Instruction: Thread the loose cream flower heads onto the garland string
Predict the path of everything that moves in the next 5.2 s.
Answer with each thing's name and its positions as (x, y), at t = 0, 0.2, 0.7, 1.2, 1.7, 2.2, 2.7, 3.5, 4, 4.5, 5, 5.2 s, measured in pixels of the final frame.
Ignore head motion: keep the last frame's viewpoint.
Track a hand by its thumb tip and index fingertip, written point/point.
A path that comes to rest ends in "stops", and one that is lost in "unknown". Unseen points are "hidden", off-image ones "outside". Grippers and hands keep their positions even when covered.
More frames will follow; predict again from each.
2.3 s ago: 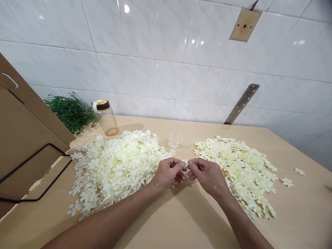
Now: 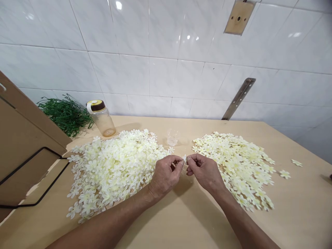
right hand: (188, 159)/(186, 163) (188, 160)/(187, 164) (188, 160)/(186, 165) (184, 160)/(185, 163) (187, 160)/(186, 166) (193, 153)/(193, 160) (193, 155)/(191, 156) (186, 158)/(185, 159) (187, 157)/(185, 163) (186, 158)/(184, 161) (188, 159)/(185, 162) (188, 159)/(187, 163)

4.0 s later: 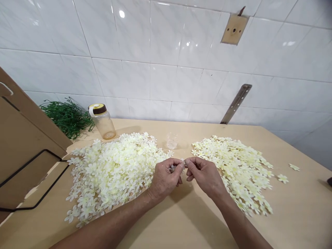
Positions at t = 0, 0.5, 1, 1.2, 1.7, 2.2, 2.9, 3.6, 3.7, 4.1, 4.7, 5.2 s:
small stack of cream flower heads: (184, 165) (183, 164) (184, 163) (185, 164) (170, 159) (171, 154) (179, 161) (181, 166) stops
left hand: (185, 164)/(184, 167) (184, 163)/(185, 166) (184, 163)/(185, 167) (183, 163)/(184, 164) (174, 156)/(175, 154) (172, 151)/(170, 149) (181, 158)/(178, 158) (182, 161)/(182, 162) (183, 161)/(182, 162) (182, 160)/(180, 162) (183, 162)/(180, 162) (183, 164)/(181, 161)

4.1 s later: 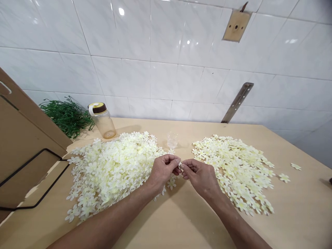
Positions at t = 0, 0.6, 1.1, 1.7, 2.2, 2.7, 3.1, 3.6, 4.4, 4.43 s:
small stack of cream flower heads: (180, 165) (182, 165) (182, 164) (177, 160) (174, 156) (174, 156) (178, 160) (182, 163) (180, 161) (180, 161)
left hand: (182, 159)/(181, 161) (184, 161)/(181, 161) (184, 163)/(181, 161) (177, 160)/(177, 156) (175, 155)/(173, 153) (174, 155)/(173, 153) (179, 158)/(178, 156) (183, 160)/(182, 159) stops
right hand: (182, 165)/(180, 166) (186, 164)/(182, 167) (185, 162)/(183, 167) (186, 161)/(187, 167) (189, 158)/(190, 165) (188, 161)/(190, 167) (185, 162)/(185, 160) (186, 162)/(184, 165) (184, 164)/(183, 162) (184, 164)/(183, 162)

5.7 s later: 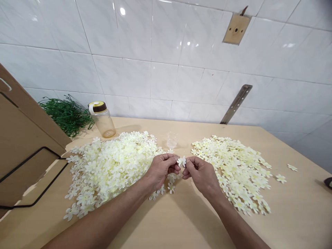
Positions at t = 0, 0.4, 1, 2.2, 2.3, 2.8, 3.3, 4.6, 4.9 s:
small stack of cream flower heads: (181, 162) (175, 155) (177, 159) (180, 164) (180, 164) (181, 166) (182, 164) (174, 160) (175, 159)
cream flower head: hidden (186, 159) (176, 196) stops
cream flower head: hidden hidden hidden hidden hidden hidden hidden (187, 159) (183, 165)
left hand: (181, 158)/(180, 159) (175, 151)/(174, 152) (178, 153)/(178, 157) (183, 158)/(181, 161) (182, 158)/(180, 160) (183, 158)/(181, 161) (183, 162)/(181, 160) (174, 159)/(176, 155) (175, 156)/(175, 153)
right hand: (186, 161)/(185, 166) (187, 160)/(187, 165) (184, 162)/(183, 163) (183, 162)/(181, 166) (182, 162)/(181, 166) (183, 164)/(181, 167) (184, 162)/(183, 166) (186, 161)/(188, 167) (186, 161)/(185, 173)

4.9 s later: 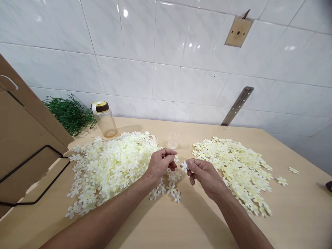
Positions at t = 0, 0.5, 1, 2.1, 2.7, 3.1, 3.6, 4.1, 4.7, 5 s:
small stack of cream flower heads: (176, 159) (180, 163) (182, 166) (182, 165) (184, 166) (184, 167) (183, 166) (183, 168) (184, 166) (184, 165)
left hand: (176, 157)/(177, 154) (182, 162)/(182, 160) (183, 161)/(182, 161) (183, 160)/(181, 160) (185, 162)/(183, 164) (185, 163)/(185, 165) (183, 163)/(184, 167) (182, 166)/(183, 168) (185, 165)/(184, 169) (186, 165)/(184, 169)
right hand: (187, 162)/(186, 173) (184, 164)/(182, 165) (186, 165)/(183, 169) (184, 163)/(181, 166) (187, 162)/(185, 166) stops

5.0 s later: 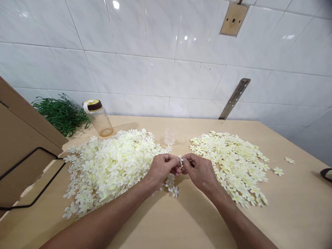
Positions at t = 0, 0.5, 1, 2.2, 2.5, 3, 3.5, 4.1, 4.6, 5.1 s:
small stack of cream flower heads: (181, 160) (178, 158) (180, 161) (180, 161) (181, 161) (178, 164) (180, 162) (182, 162) (180, 163) (171, 161)
left hand: (182, 160)/(181, 164) (179, 157)/(179, 161) (182, 159)/(182, 163) (179, 163)/(179, 160) (181, 161)/(181, 161) (178, 161)/(178, 159) (183, 162)/(183, 163) (185, 160)/(182, 166) (182, 159)/(178, 164) (175, 150)/(176, 157)

